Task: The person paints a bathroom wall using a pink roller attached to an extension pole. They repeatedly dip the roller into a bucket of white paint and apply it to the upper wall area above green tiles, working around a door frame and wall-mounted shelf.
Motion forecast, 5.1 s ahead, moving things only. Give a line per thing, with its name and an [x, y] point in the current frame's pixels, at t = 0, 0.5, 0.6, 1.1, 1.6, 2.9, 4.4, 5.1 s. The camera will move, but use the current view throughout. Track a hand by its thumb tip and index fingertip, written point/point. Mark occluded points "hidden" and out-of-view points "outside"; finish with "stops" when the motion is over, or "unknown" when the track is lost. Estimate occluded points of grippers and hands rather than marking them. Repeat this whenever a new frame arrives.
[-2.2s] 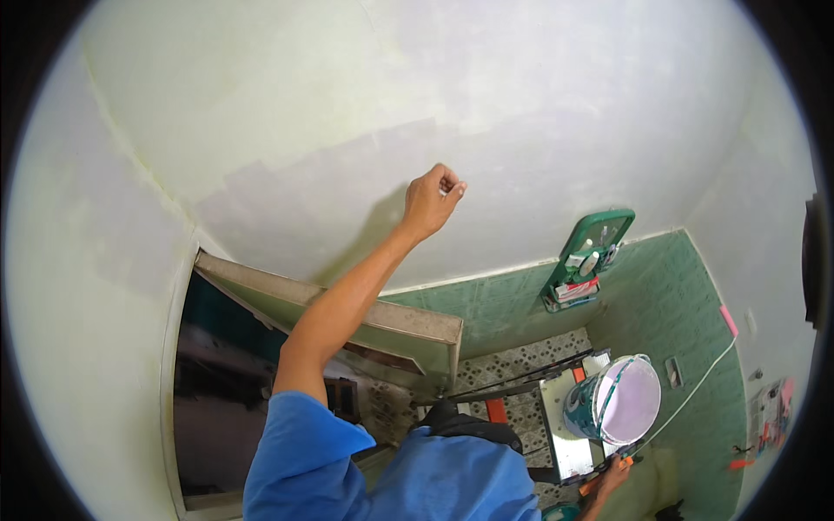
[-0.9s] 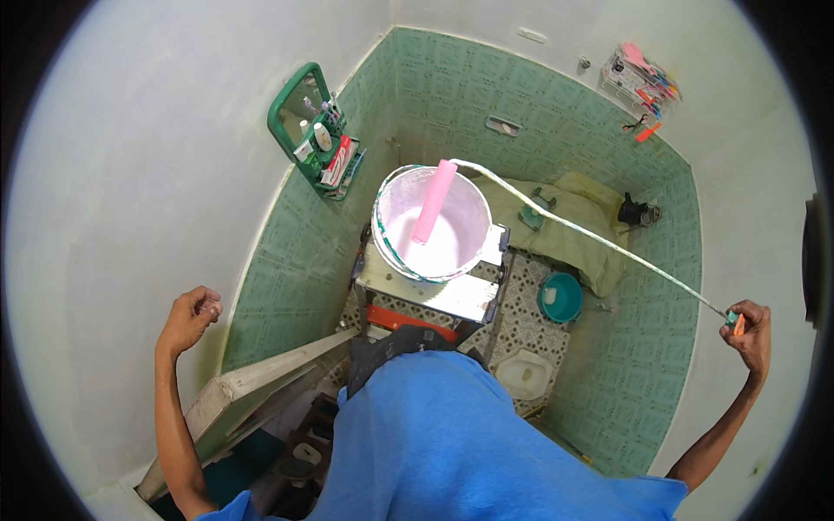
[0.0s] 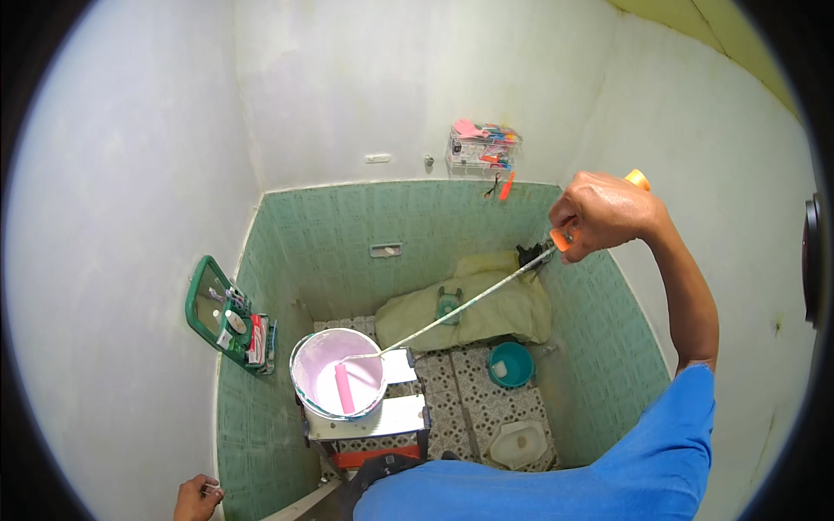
pink paint roller with long metal rod and orange handle: [456, 311] [451, 302] [444, 303] [431, 304] [463, 335] [463, 358] [444, 355] [216, 323]
left hand: [219, 493]/[216, 486] [221, 497]/[216, 490] [224, 498]/[217, 492] [224, 501]/[218, 495] [226, 502]/[219, 497] [231, 503]/[230, 503] [226, 502]/[226, 502] [210, 489]/[207, 485]
right hand: [577, 257]/[576, 237] [565, 233]/[573, 204] [562, 230]/[570, 197] [539, 227]/[540, 197] [603, 304]/[600, 284] [575, 365]/[584, 360] [562, 413]/[570, 407] [429, 448]/[435, 443]

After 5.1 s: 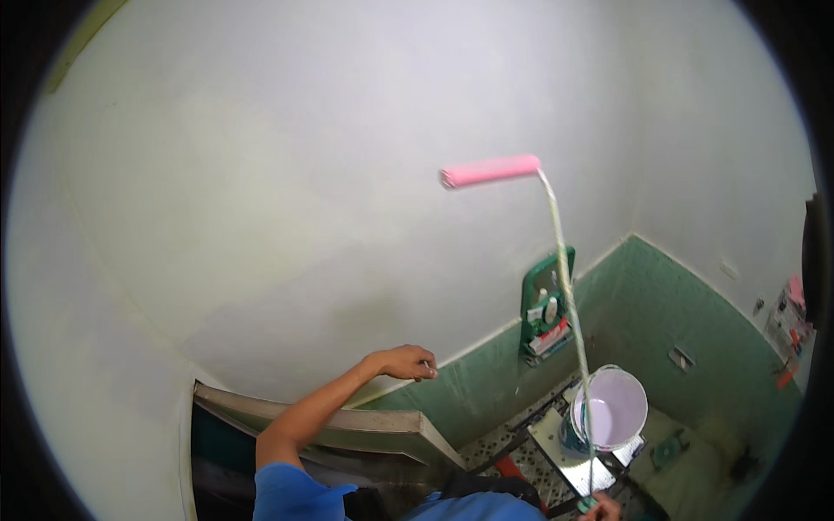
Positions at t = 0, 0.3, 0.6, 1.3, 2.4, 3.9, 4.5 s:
pink paint roller with long metal rod and orange handle: [571, 300] [440, 200] [308, 171] [137, 161] [160, 169] [125, 137] [123, 161]
left hand: [435, 376]/[432, 372] [448, 416]/[454, 378] [401, 414]/[362, 357] [191, 291]/[188, 290] [203, 287]/[200, 286] [162, 225]/[170, 245] [162, 252]/[171, 265]
right hand: [580, 511]/[583, 514] [497, 404]/[494, 392] [371, 353]/[365, 341] [374, 451]/[367, 420] [479, 479]/[476, 470] [491, 484]/[492, 475] [497, 480]/[496, 473]

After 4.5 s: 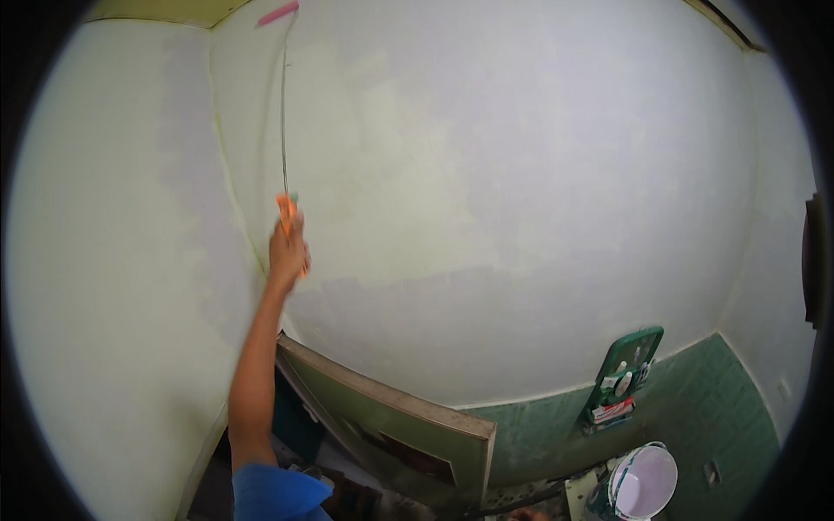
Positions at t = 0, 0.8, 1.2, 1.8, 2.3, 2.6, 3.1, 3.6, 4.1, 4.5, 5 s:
pink paint roller with long metal rod and orange handle: [283, 117] [287, 222] [253, 94] [246, 140] [240, 207] [210, 116] [236, 232] [254, 210] [250, 182] [247, 151] [233, 96]
left hand: [301, 210]/[301, 225] [307, 327]/[313, 334] [264, 182]/[272, 206] [269, 230]/[274, 249] [256, 304]/[263, 317] [216, 197]/[224, 219] [255, 334]/[259, 340] [270, 310]/[267, 314] [267, 278]/[269, 296] [264, 234]/[264, 252] [240, 165]/[240, 193]

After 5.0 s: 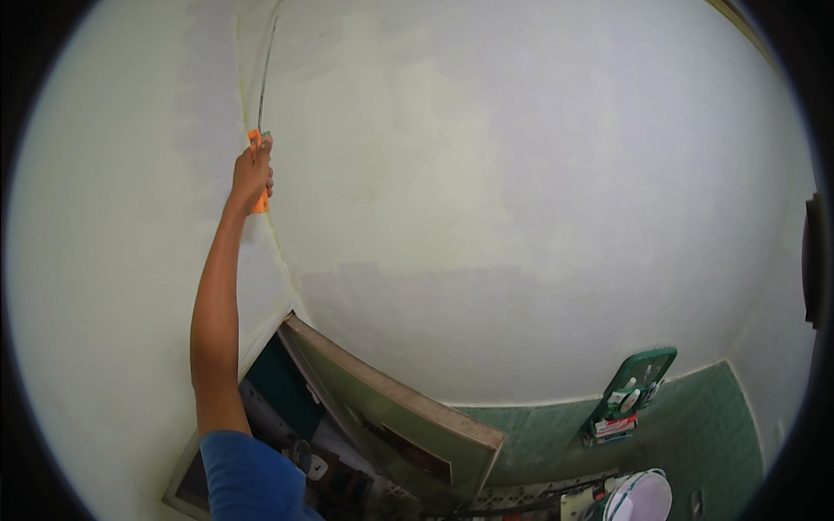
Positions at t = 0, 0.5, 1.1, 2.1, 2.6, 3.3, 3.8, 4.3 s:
pink paint roller with long metal rod and orange handle: [267, 65] [289, 206] [359, 178] [362, 91] [359, 136] [407, 283] [441, 270] [461, 236]
left hand: [270, 137]/[268, 166] [304, 325]/[304, 328] [366, 310]/[352, 305] [375, 187]/[374, 208] [371, 258]/[373, 275] [438, 418]/[443, 422] [412, 356]/[433, 355] [474, 269]/[471, 264]
right hand: outside outside outside outside/[514, 519] outside [439, 465]/[458, 433] [457, 447]/[465, 437] [447, 411]/[455, 402]

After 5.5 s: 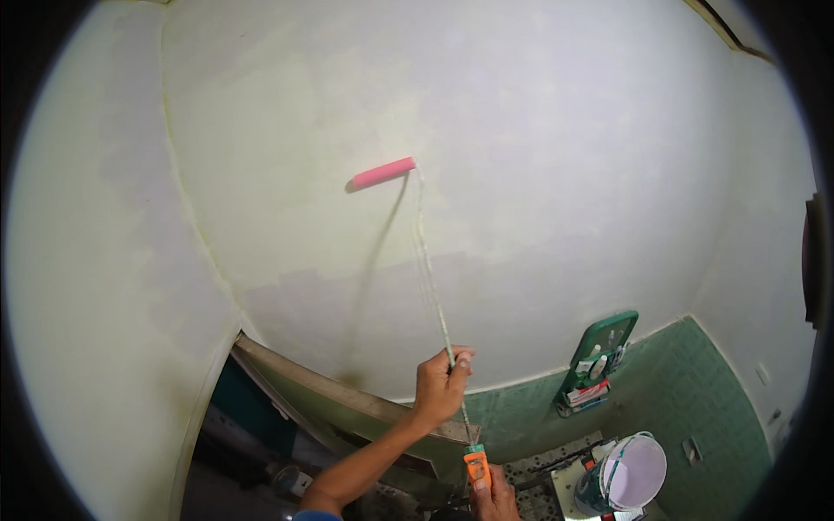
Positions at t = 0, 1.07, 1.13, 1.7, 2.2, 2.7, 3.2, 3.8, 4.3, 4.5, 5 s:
pink paint roller with long metal rod and orange handle: [438, 306] [446, 276] [436, 257] [505, 370] [494, 356] [473, 316] [461, 300] [474, 321] [514, 353] [515, 337] [518, 326]
left hand: [467, 355]/[472, 354] [468, 314]/[472, 309] [457, 286]/[463, 280] [514, 418]/[490, 407] [504, 425]/[485, 411] stops
right hand: [484, 479]/[478, 456] [475, 455]/[482, 446] [465, 436]/[475, 427] [522, 512]/[523, 509] [512, 485]/[512, 483] [499, 457]/[498, 456] [495, 441]/[495, 439] [503, 454]/[504, 451] [516, 488]/[513, 489] [523, 471]/[518, 477] [527, 454]/[519, 463]

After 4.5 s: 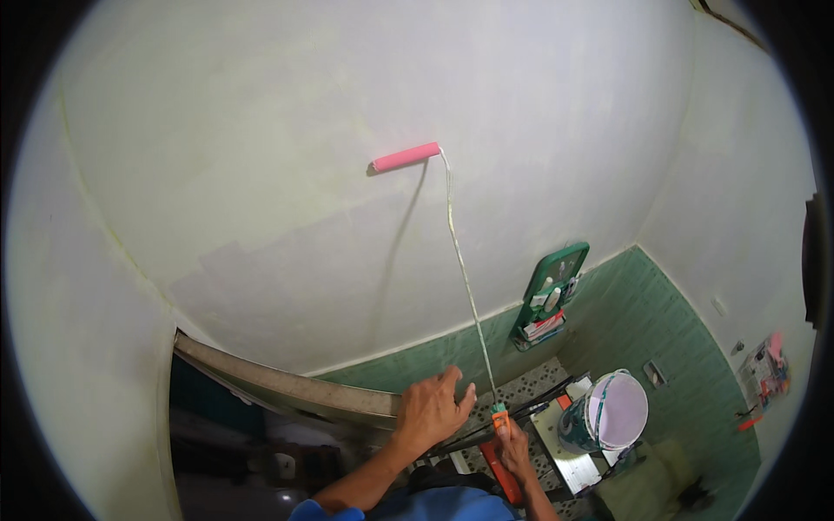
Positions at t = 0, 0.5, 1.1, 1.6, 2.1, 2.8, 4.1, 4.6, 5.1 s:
pink paint roller with long metal rod and orange handle: [467, 283] [468, 271] [447, 281] [417, 223] [413, 268] [228, 1] outside outside [232, 60]
left hand: [472, 388]/[457, 379] [473, 388]/[456, 379] [473, 388]/[457, 378] [473, 386]/[456, 382] [469, 384]/[451, 384] [454, 378]/[445, 373] [474, 381]/[457, 373] stops
right hand: [503, 424]/[498, 429] [503, 407]/[496, 415] [490, 414]/[485, 415] [473, 371]/[466, 361] [469, 398]/[464, 389] [290, 162]/[315, 208] [294, 26]/[313, 76] [261, 54]/[279, 105] [269, 237]/[288, 272]

